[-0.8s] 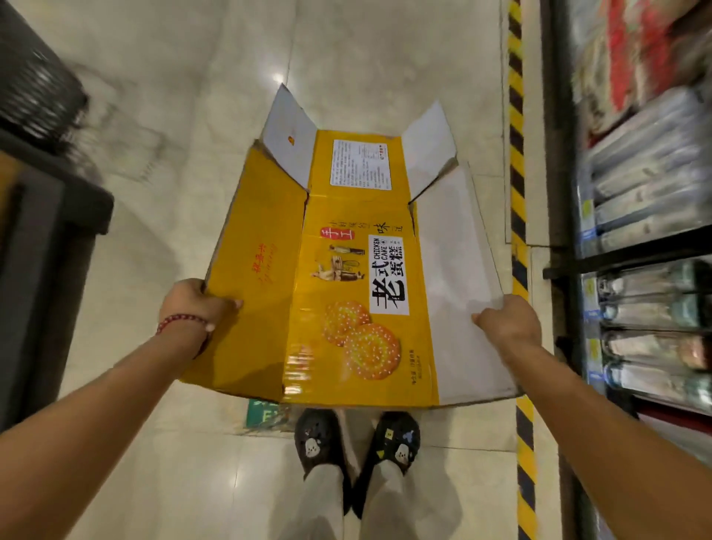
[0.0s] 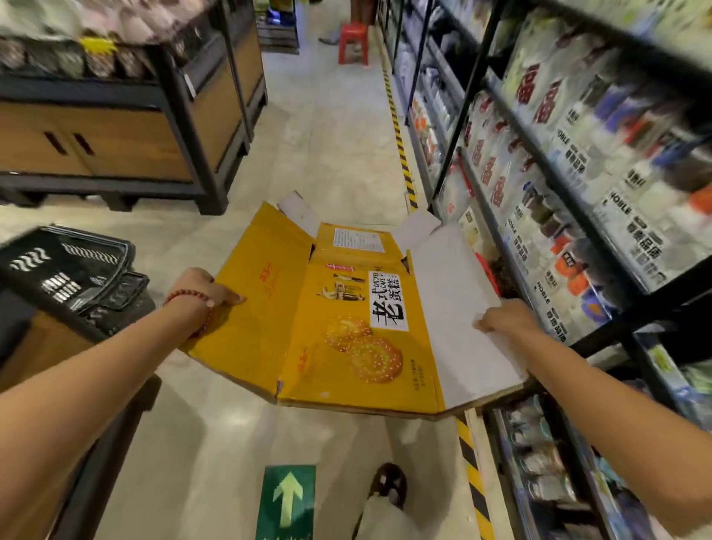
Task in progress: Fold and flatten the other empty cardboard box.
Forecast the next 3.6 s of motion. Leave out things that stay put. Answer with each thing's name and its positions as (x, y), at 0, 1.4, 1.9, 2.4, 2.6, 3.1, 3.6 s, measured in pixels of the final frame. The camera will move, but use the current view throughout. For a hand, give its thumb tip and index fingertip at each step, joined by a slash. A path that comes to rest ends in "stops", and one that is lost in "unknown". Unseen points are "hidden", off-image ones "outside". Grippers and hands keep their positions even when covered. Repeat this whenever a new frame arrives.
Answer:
flattened yellow cardboard box: (356, 306) (376, 98) (383, 69) (371, 58) (370, 52) (366, 106) (361, 147)
left hand: (249, 296)/(223, 298) (321, 87)/(310, 91) (337, 67)/(329, 62) (335, 52)/(327, 55) (337, 46)/(330, 46) (338, 106)/(335, 107) (336, 150)/(333, 150)
right hand: (470, 325)/(496, 316) (438, 110)/(449, 115) (432, 78)/(440, 82) (411, 63)/(418, 66) (408, 59)/(415, 63) (396, 113)/(399, 116) (388, 157)/(390, 158)

